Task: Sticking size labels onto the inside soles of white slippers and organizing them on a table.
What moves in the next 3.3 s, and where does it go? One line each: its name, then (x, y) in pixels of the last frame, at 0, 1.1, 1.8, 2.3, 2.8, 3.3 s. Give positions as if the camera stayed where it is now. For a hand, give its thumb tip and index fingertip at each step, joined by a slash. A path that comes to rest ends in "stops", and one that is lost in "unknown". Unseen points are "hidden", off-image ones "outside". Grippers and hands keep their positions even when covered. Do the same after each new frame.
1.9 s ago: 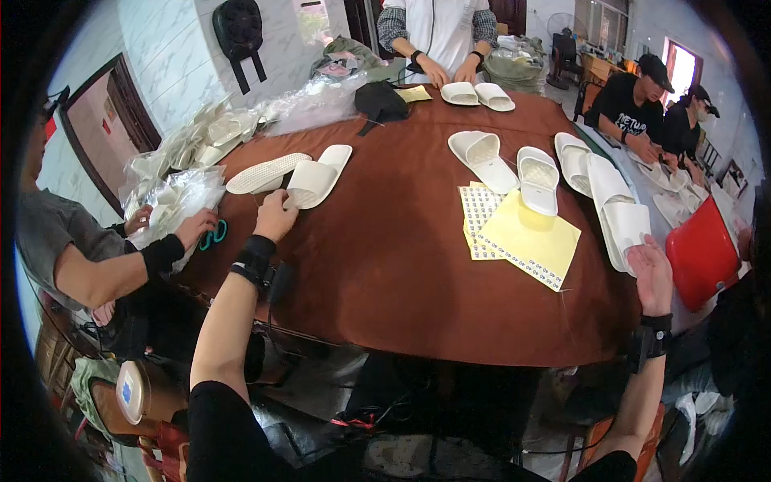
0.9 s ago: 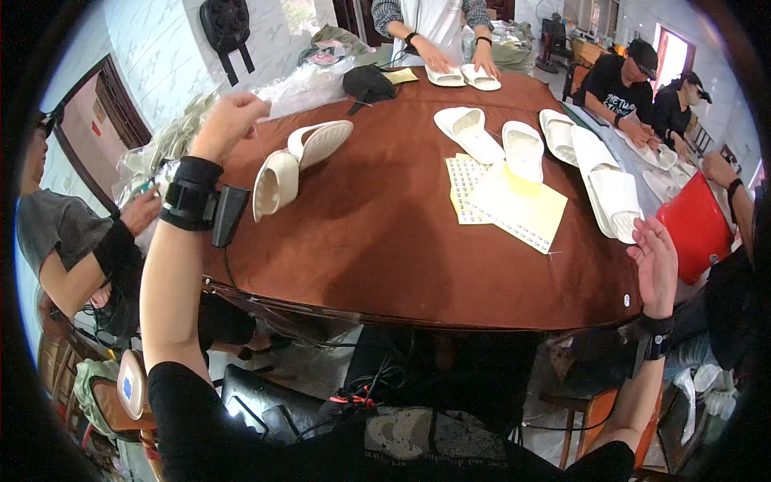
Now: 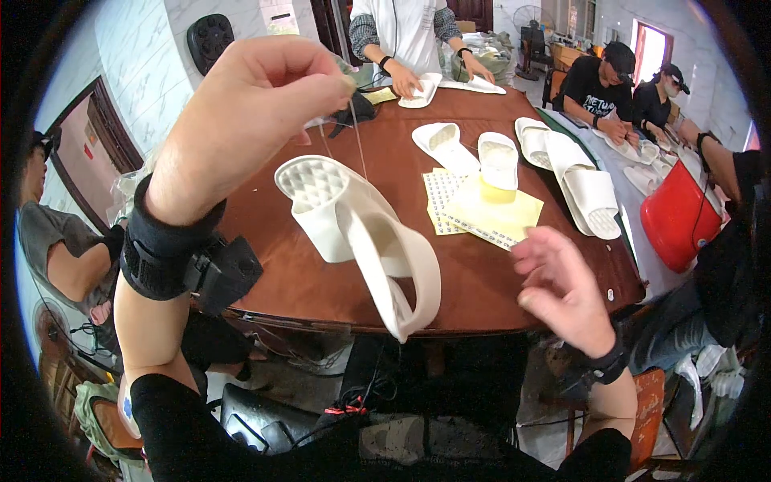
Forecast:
white slipper: (392, 265) (439, 223) (448, 222) (347, 245) (343, 285) (346, 278)
white slipper: (318, 205) (372, 199) (378, 244) (405, 246) (405, 246) (402, 252)
left hand: (341, 90)/(337, 103) (373, 122)/(367, 133) (382, 170)/(384, 164) (293, 210)/(317, 200) (289, 261)/(287, 240) (312, 262)/(304, 234)
right hand: (522, 298)/(529, 232) (455, 242)/(452, 217) (473, 206)/(461, 201) (389, 296)/(382, 246) (407, 329)/(389, 289) (438, 301)/(433, 260)

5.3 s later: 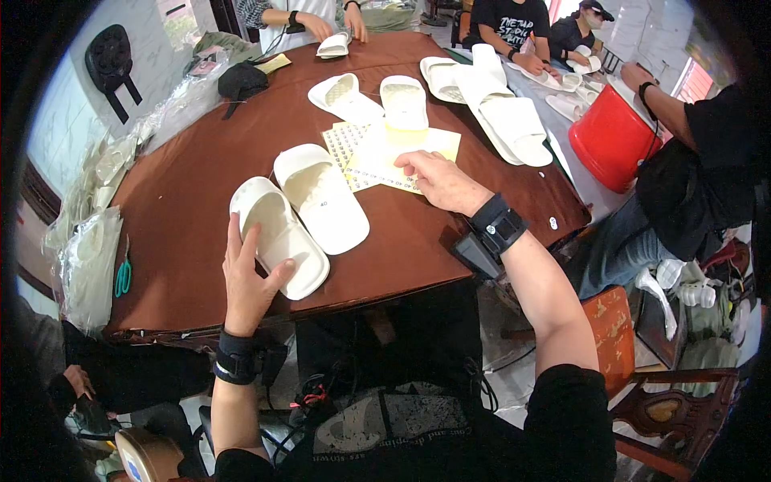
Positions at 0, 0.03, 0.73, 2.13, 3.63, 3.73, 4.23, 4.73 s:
left hand: (287, 263)/(257, 227) (287, 263)/(257, 227) (288, 263)/(257, 227) (262, 265)/(266, 252) (277, 266)/(287, 246) (277, 266)/(287, 245) (274, 268)/(281, 247) (275, 267)/(279, 249)
right hand: (420, 179)/(401, 164) (421, 179)/(401, 165) (423, 181)/(405, 166) (305, 243)/(295, 228) (368, 194)/(357, 179) (368, 195)/(357, 180) (369, 199)/(359, 185) (369, 201)/(359, 188)

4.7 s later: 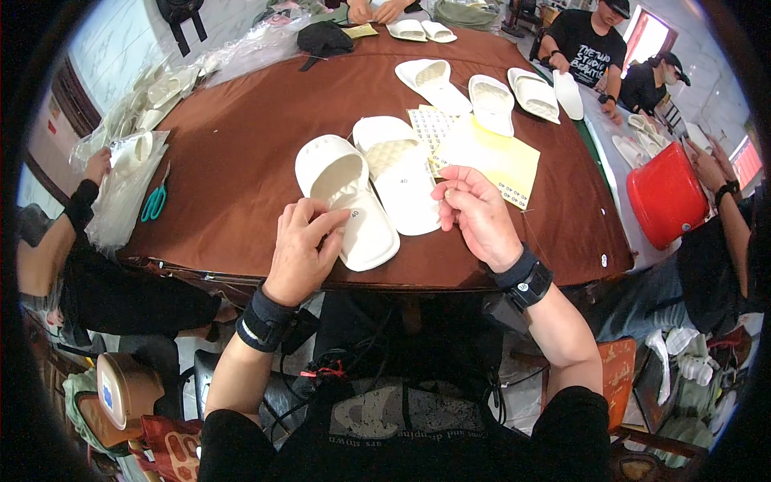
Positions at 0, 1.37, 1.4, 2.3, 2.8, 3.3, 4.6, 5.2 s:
white slipper: (346, 199) (346, 199) (346, 199) (351, 203) (331, 216) (425, 164) (583, 134) (596, 135)
white slipper: (398, 174) (398, 174) (398, 174) (400, 180) (395, 181) (513, 101) (599, 87) (566, 151)
left hand: (334, 232)/(343, 215) (335, 231)/(341, 215) (335, 231)/(341, 215) (314, 192)/(309, 153) (306, 191)/(305, 148) (379, 155)/(390, 107) (368, 201)/(378, 168) (204, 386)/(311, 351)
right hand: (449, 191)/(441, 176) (452, 189)/(443, 175) (452, 189)/(443, 175) (384, 147)/(380, 118) (391, 157)/(385, 112) (541, 61)/(544, 43) (631, 89)/(643, 92) (588, 137)/(608, 135)

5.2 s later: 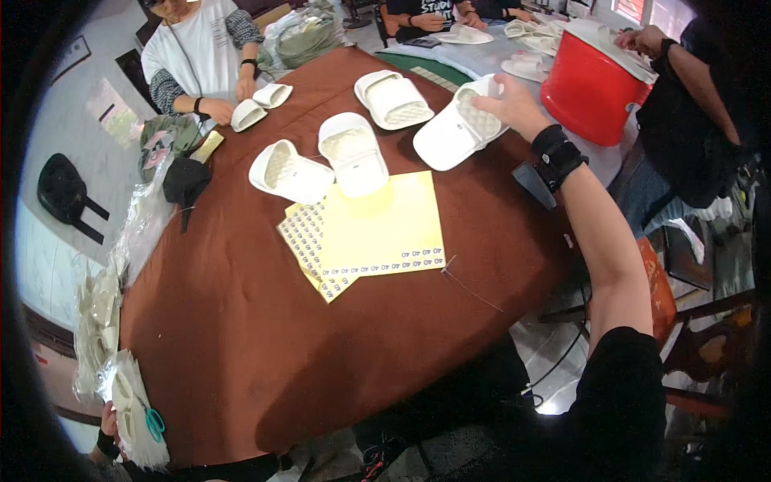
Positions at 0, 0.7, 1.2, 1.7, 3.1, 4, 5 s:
white slipper: (479, 88) (465, 107) stops
white slipper: (459, 130) (477, 146) (475, 148) (475, 146) (481, 148) stops
white slipper: hidden hidden hidden hidden (165, 356) (165, 356) (231, 370)
right hand: (471, 101)/(492, 78) (495, 136)/(505, 103) (503, 129)/(508, 99) (505, 121)/(510, 91) (516, 106)/(512, 79) (383, 219)/(345, 177) (427, 246)/(393, 217)

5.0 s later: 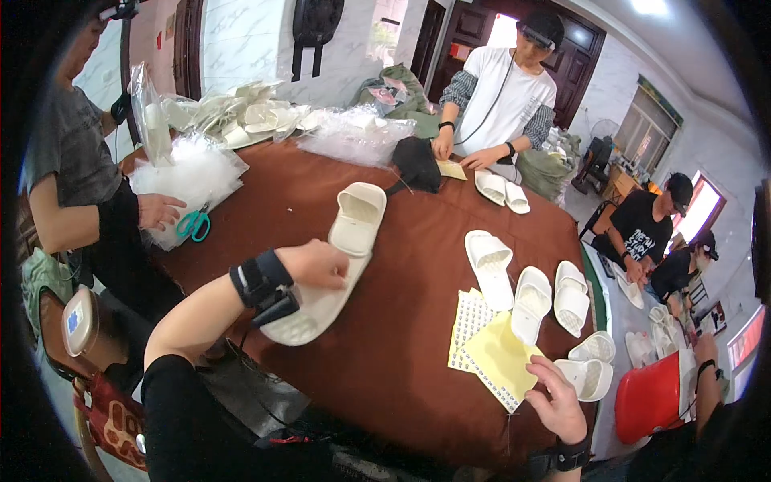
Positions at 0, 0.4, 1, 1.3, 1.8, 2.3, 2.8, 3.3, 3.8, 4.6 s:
white slipper: (316, 301) (366, 329) (337, 285) (337, 285) (337, 285) (337, 285) (337, 285) (337, 285) (337, 285) (358, 310)
white slipper: (358, 218) (358, 218) (358, 218) (372, 224) (372, 223) (392, 237) (373, 251) (368, 245) (429, 313) (439, 320)
left hand: (341, 285)/(335, 276) (339, 355)/(340, 349) (336, 238)/(352, 226) (348, 245)/(347, 227) (359, 232)/(347, 221) (376, 244)/(365, 233) (338, 242)/(351, 233) (335, 234)/(335, 229) (393, 280)/(411, 278) (342, 363)/(355, 347)
right hand: (526, 396)/(531, 368) (516, 396)/(517, 368) (522, 407)/(525, 381) (523, 409)/(527, 385) (522, 406)/(525, 382) (530, 412)/(535, 388) (530, 423)/(535, 398) (533, 434)/(539, 409) (522, 406)/(524, 387) (508, 393)/(505, 382)

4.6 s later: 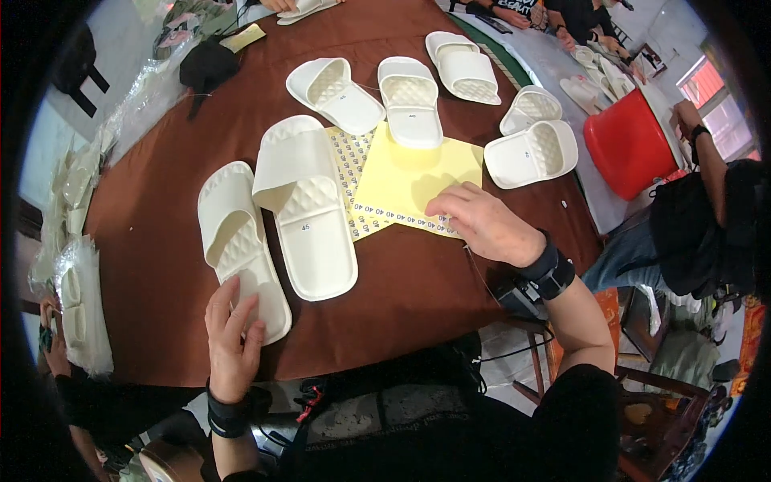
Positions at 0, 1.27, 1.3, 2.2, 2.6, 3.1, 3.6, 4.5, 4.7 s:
small size sticker: hidden hidden hidden (421, 221) (260, 283) (247, 289) (250, 284) (258, 282) (258, 281)
left hand: (259, 324)/(253, 299) (232, 315)/(236, 300) (232, 315)/(236, 301) (241, 317)/(242, 296) (246, 312)/(244, 295) (252, 312)/(250, 295) (255, 307)/(251, 289) stops
right hand: (454, 222)/(439, 213) (456, 222)/(438, 213) (456, 221)/(438, 212) (439, 234)/(423, 202) (293, 276)/(283, 261) (278, 281)/(272, 271) (281, 281)/(274, 272) (281, 294)/(264, 271) (283, 294)/(264, 268)

